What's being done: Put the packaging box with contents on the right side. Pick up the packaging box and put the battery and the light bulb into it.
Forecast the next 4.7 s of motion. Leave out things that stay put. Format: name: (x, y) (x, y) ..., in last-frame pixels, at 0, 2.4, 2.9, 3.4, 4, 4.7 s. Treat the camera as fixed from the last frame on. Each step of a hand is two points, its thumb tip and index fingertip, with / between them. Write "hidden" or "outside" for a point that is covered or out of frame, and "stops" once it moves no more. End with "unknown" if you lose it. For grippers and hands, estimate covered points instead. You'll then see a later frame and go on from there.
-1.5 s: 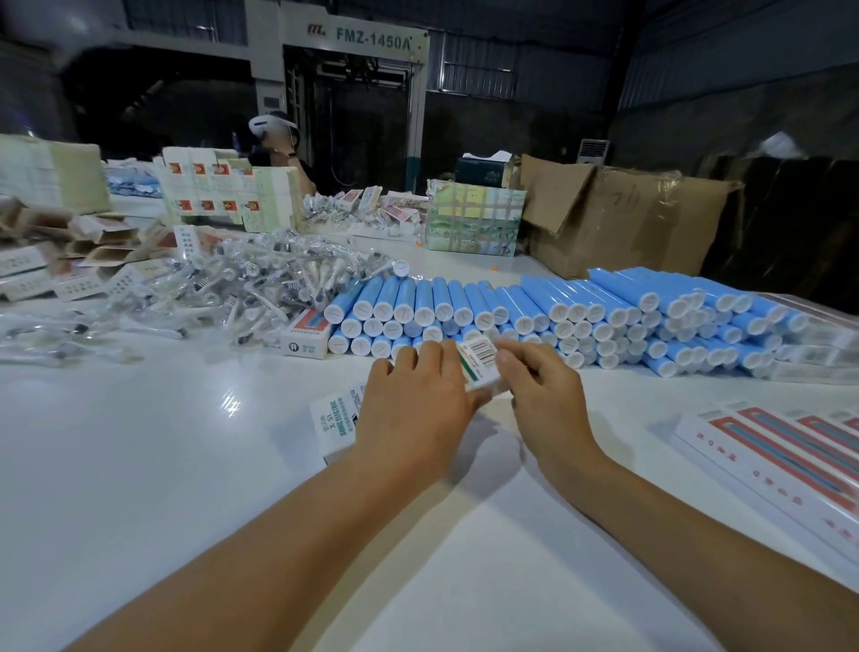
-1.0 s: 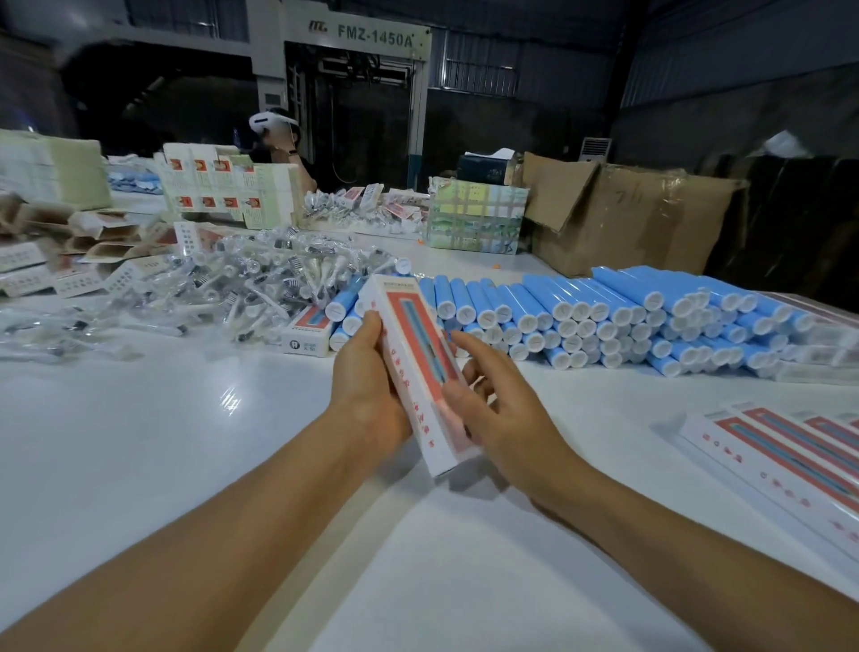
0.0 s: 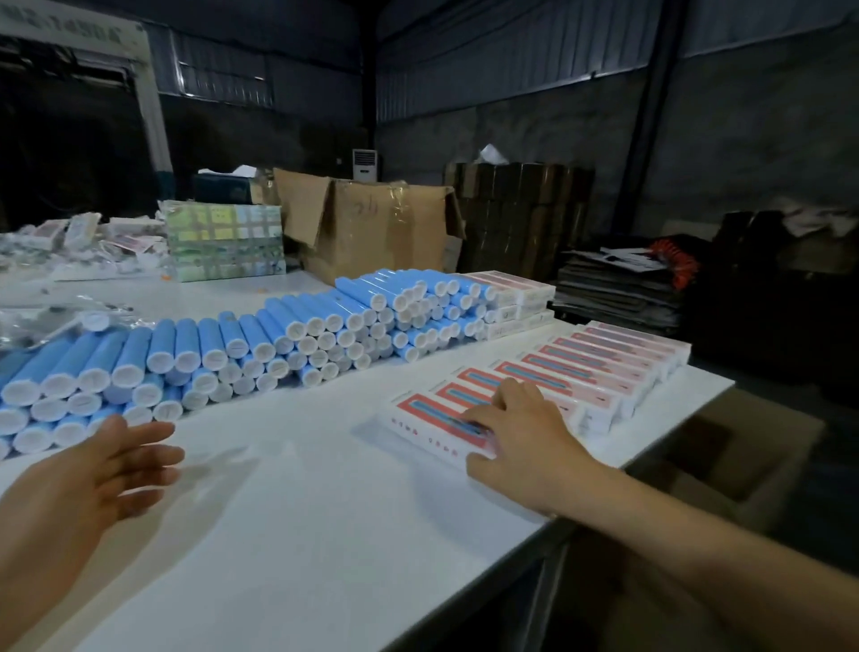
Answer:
white and red packaging box: (454, 436) hidden (471, 421) stops
white and red packaging box: hidden hidden outside (183, 442) (139, 474) (151, 480)

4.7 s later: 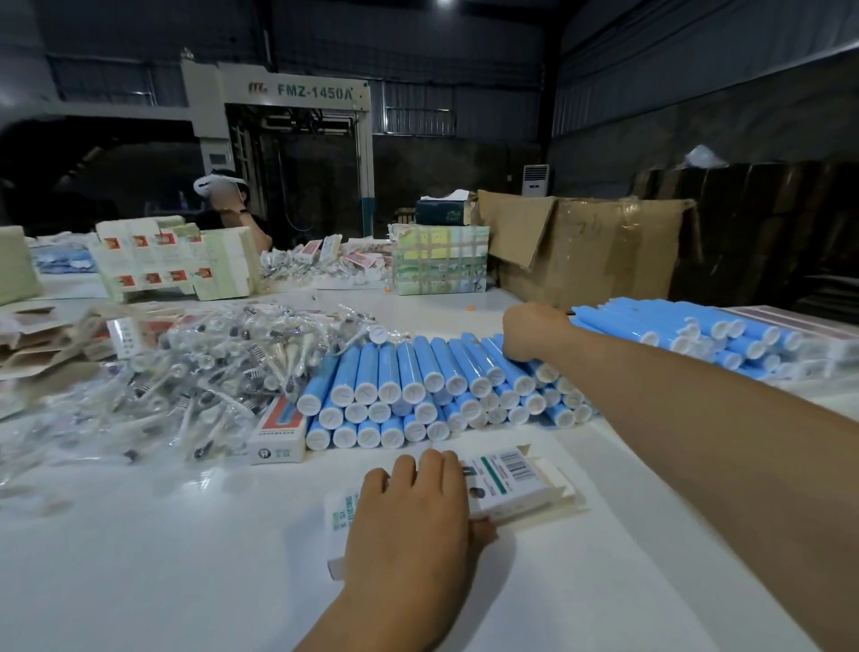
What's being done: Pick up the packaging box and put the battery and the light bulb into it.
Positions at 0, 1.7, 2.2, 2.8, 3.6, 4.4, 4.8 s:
white and red packaging box: (450, 508) hidden hidden hidden (450, 504) (431, 486) (436, 490)

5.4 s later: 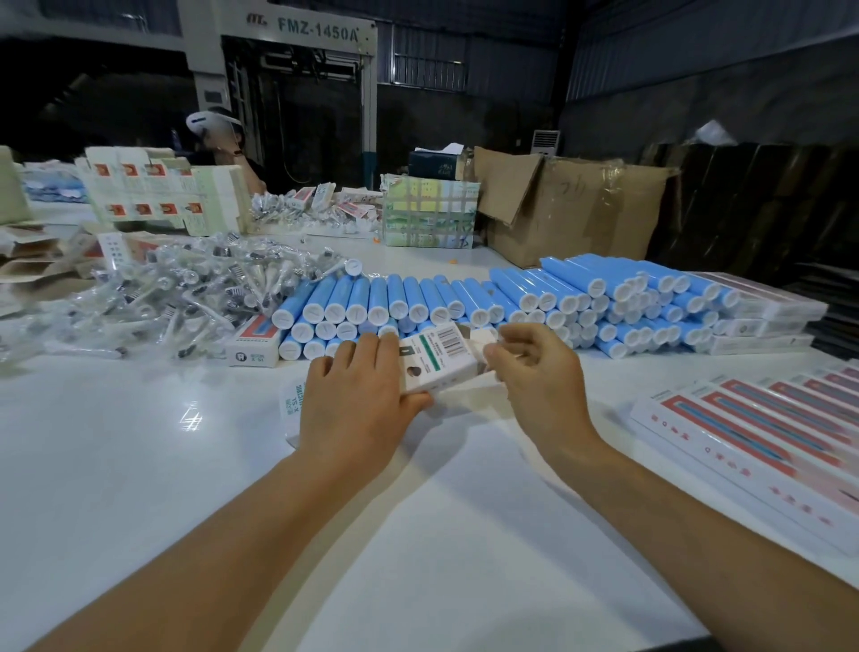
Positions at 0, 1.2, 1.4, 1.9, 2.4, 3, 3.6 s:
white and red packaging box: (385, 379) (396, 382) (397, 385) (396, 389) (394, 390) (384, 392) (387, 399)
left hand: (435, 381)/(393, 326) (427, 431)/(393, 369) (449, 398)/(410, 332) (424, 430)/(393, 367) (428, 430)/(396, 367) (444, 388)/(401, 329) (451, 396)/(411, 328)
right hand: (487, 341)/(495, 323) (457, 371)/(471, 330) (461, 373)/(456, 337) (479, 350)/(457, 338) (478, 368)/(467, 329) (468, 355)/(479, 371) (469, 357)/(472, 350)

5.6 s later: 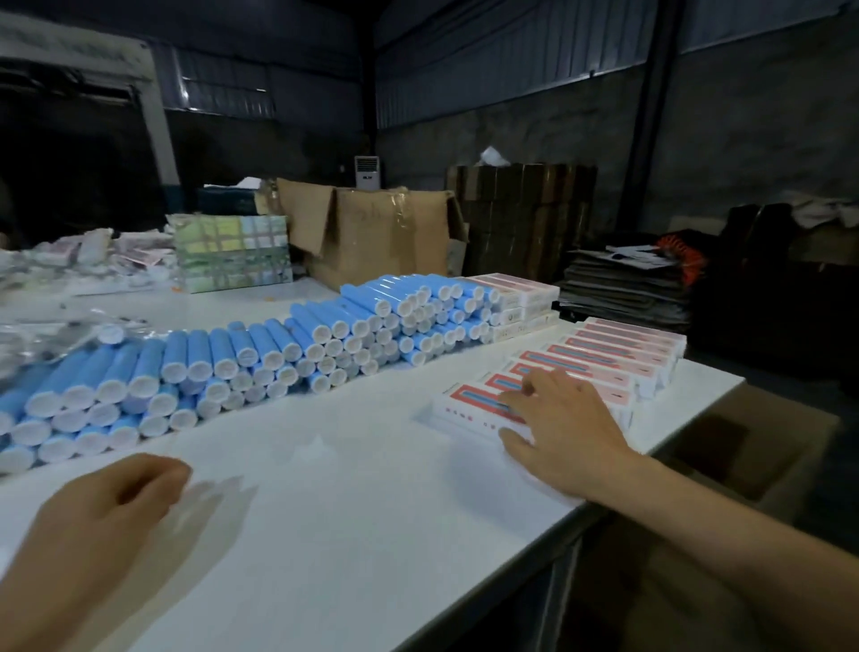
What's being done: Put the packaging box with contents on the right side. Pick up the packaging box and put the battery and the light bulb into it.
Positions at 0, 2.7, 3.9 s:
white and red packaging box: (494, 418) hidden (463, 405)

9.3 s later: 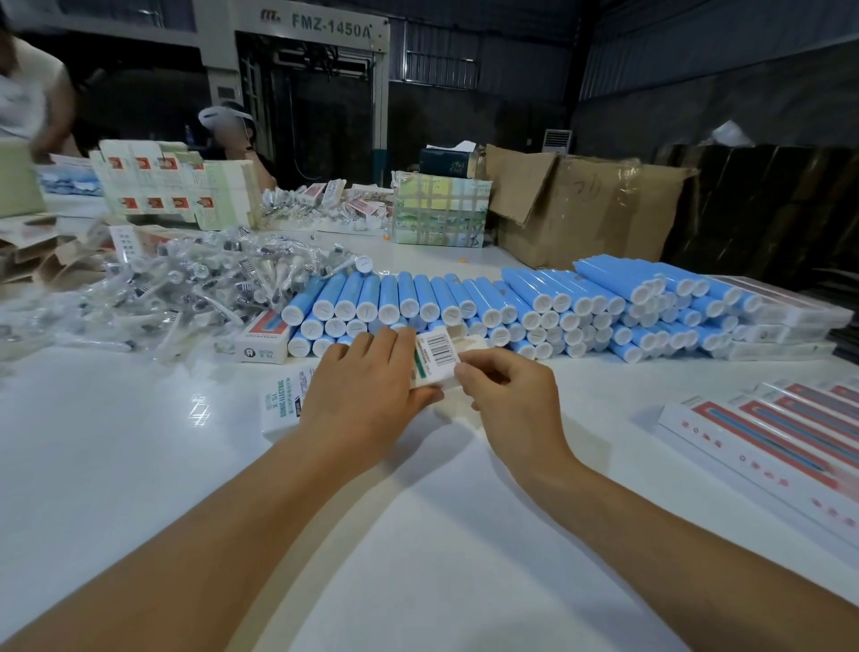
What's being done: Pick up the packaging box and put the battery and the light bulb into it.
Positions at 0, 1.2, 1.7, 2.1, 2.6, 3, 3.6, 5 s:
white and red packaging box: (362, 383) (382, 387) (386, 390) (382, 388) (383, 386) (381, 387) (368, 402) (397, 363)
left hand: (443, 379)/(412, 316) (463, 386)/(429, 321) (451, 393)/(420, 352) (454, 402)/(413, 352) (456, 402)/(414, 351) (449, 405)/(411, 353) (444, 417)/(403, 354) (352, 293)/(402, 312)
right hand: (458, 364)/(448, 353) (470, 336)/(444, 335) (456, 365)/(463, 327) (472, 342)/(444, 344) (474, 355)/(457, 326) (469, 362)/(465, 324) (462, 365)/(458, 366) (396, 393)/(405, 313)

